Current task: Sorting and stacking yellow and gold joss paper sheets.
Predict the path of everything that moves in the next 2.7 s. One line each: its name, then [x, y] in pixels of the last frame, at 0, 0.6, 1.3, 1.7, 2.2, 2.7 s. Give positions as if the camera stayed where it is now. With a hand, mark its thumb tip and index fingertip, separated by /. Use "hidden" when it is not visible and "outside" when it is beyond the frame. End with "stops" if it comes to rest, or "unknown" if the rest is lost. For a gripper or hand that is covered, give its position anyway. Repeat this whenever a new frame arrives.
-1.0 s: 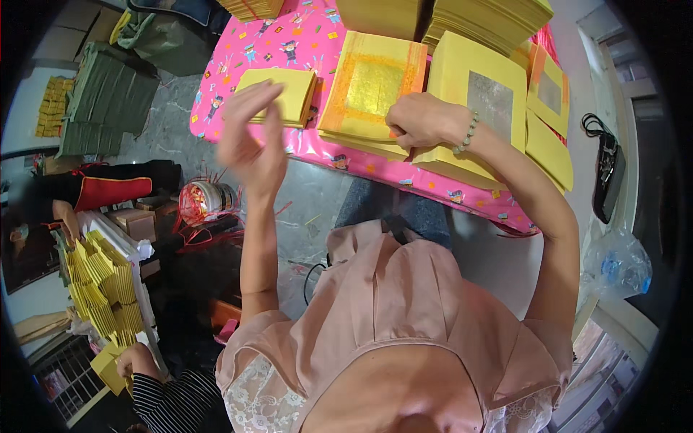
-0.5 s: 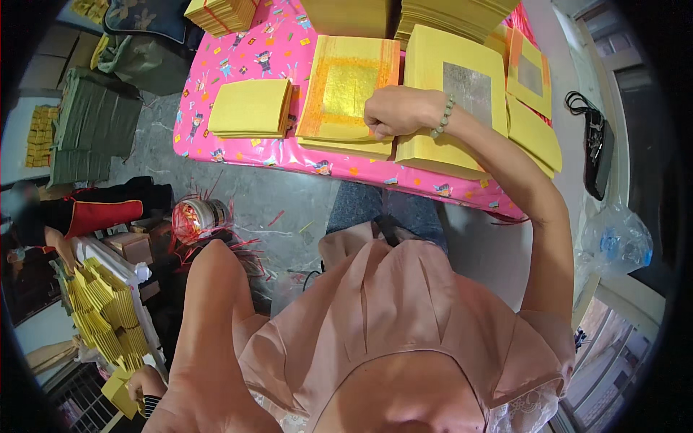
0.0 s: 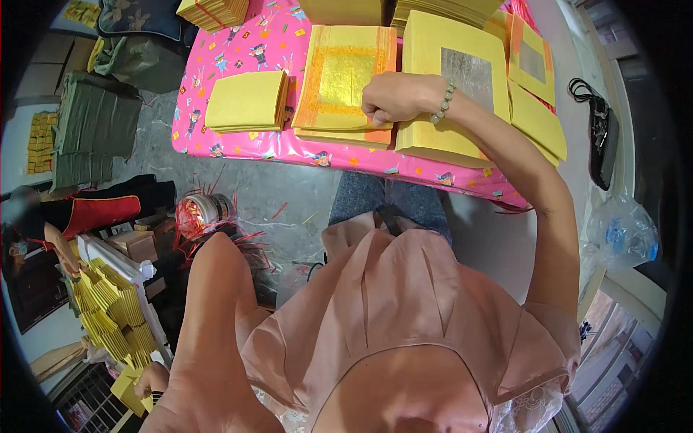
gold-foil yellow joss paper sheets: [345, 78] [347, 75] [350, 64] [349, 50] stops
right hand: [379, 124]/[383, 118] [380, 118]/[386, 114] [371, 94]/[372, 88] [372, 32]/[378, 30] [362, 35]/[364, 32] [359, 39]/[353, 34]

